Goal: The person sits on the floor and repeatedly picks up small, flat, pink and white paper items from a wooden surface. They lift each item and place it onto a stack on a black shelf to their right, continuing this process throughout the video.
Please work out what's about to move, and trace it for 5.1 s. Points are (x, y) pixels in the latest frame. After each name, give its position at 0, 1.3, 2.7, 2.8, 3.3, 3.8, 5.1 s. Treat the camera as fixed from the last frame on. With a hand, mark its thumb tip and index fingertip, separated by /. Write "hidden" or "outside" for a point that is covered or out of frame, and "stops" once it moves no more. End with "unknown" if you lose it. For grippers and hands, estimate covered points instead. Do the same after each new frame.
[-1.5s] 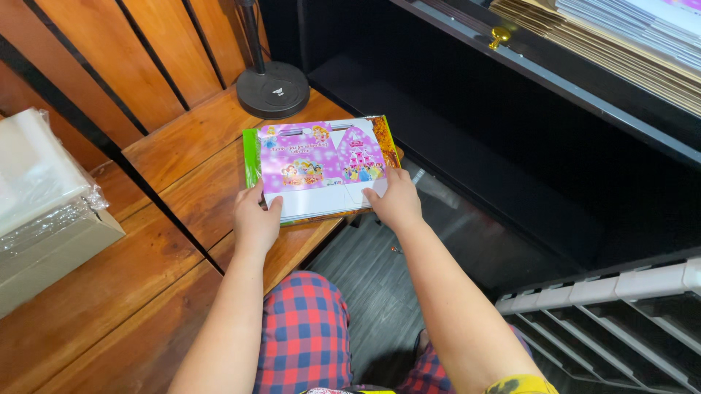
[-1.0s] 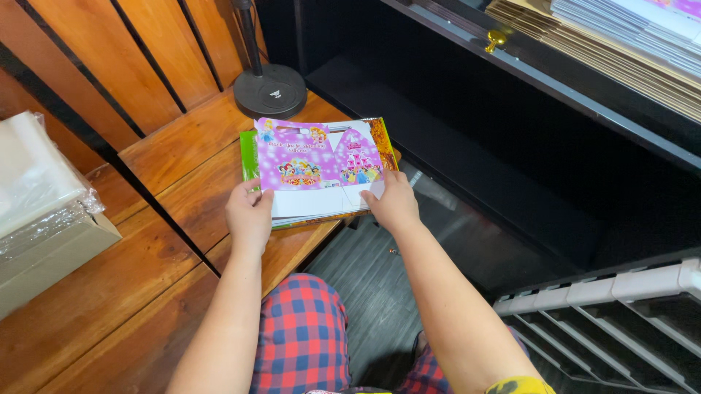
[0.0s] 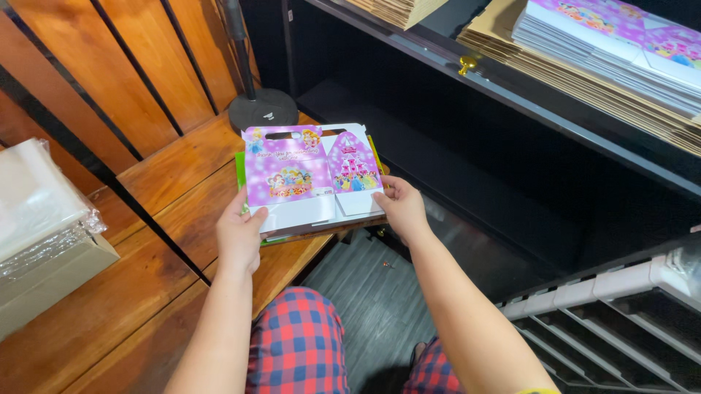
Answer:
flat pink princess gift box: (313, 177) (580, 3) (610, 19) (608, 22) (599, 32) (597, 30) (621, 32)
flat pink princess gift box: hidden (406, 181) (406, 181) (406, 181) (406, 181) (406, 181) (325, 193)
left hand: (266, 207)/(245, 187) (518, 30)/outside (569, 15)/outside (565, 21)/outside (556, 28)/(532, 2) (554, 31)/(531, 4) (276, 223)/(261, 208)
right hand: (375, 195)/(380, 177) outside outside outside outside outside (380, 202)/(386, 188)

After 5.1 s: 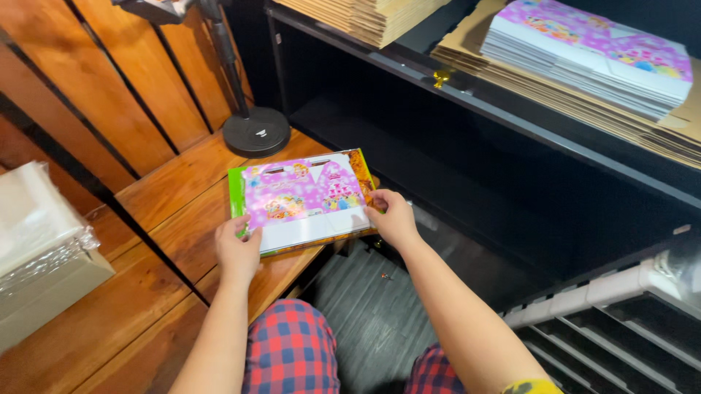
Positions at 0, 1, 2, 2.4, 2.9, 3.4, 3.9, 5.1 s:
flat pink princess gift box: (306, 201) (299, 200) (303, 193) (305, 188) (322, 174) (458, 70) outside (596, 33)
left hand: (264, 232)/(249, 218) (261, 229)/(245, 215) (261, 221)/(243, 207) (261, 219)/(244, 202) (261, 203)/(244, 176) (355, 132)/(321, 66) (522, 10)/outside (525, 32)/(502, 3)
right hand: (366, 210)/(371, 196) (347, 215)/(359, 197) (356, 210)/(368, 192) (367, 202)/(377, 186) (397, 197)/(401, 170) (564, 133)/(554, 101) outside (681, 71)/(686, 55)

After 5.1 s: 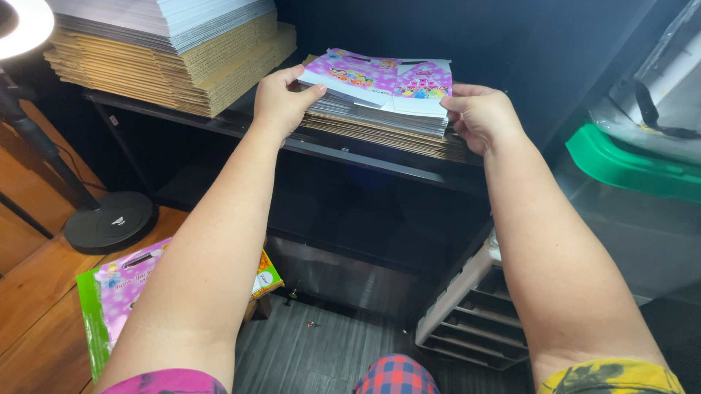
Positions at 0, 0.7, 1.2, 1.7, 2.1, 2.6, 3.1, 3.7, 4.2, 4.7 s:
flat pink princess gift box: (134, 282) (134, 282) (134, 282) (134, 282) (134, 282) (150, 300) (143, 298) (144, 297) (137, 299) (138, 295)
left hand: (325, 88)/(303, 67) (328, 95)/(306, 77) (327, 97)/(306, 77) (265, 131)/(253, 107) (143, 275)/(129, 262) (113, 335)/(95, 328) (124, 338)/(98, 330) (121, 337)/(101, 331) (112, 338)/(96, 331) (119, 329)/(105, 331)
right hand: (442, 102)/(444, 89) (442, 105)/(449, 97) (445, 107)/(448, 97) (434, 83)/(438, 68) (313, 187)/(310, 176) (253, 272)/(253, 260) (233, 286)/(243, 260) stops

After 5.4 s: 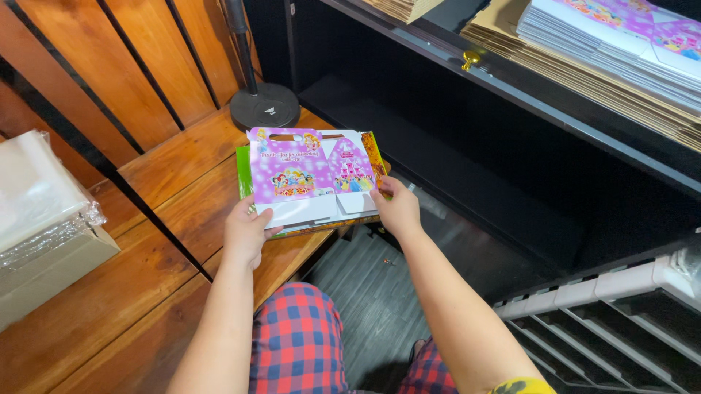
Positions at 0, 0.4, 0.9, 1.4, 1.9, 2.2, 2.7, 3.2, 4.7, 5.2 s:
flat pink princess gift box: (314, 176) (315, 174) (380, 108) outside outside outside (663, 12) (654, 20) (646, 37) (646, 37)
left hand: (269, 209)/(260, 194) (263, 207)/(250, 190) (298, 170)/(252, 118) (520, 32)/outside outside outside (581, 23)/outside (578, 27)/outside unknown
right hand: (372, 193)/(382, 180) (383, 192)/(386, 177) (480, 154)/(475, 130) outside outside outside outside outside unknown

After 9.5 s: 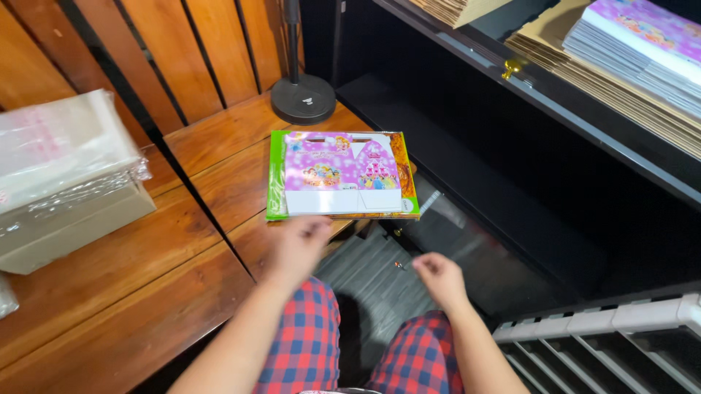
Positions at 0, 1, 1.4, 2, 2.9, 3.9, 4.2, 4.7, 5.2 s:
flat pink princess gift box: (342, 173) (344, 175) (343, 175) (342, 174) (343, 172) (366, 143) (465, 85) outside outside
left hand: (329, 230)/(328, 224) (298, 201)/(284, 186) (299, 196)/(287, 185) (298, 194)/(288, 187) (295, 190)/(287, 176) (295, 173)/(281, 142) (366, 132)/(344, 77) (596, 15)/outside (626, 11)/outside
right hand: (413, 265)/(414, 262) (393, 191)/(402, 181) (393, 188)/(400, 181) (389, 198)/(400, 182) (390, 199)/(401, 184) (436, 192)/(440, 169) (558, 169)/(565, 139) outside outside

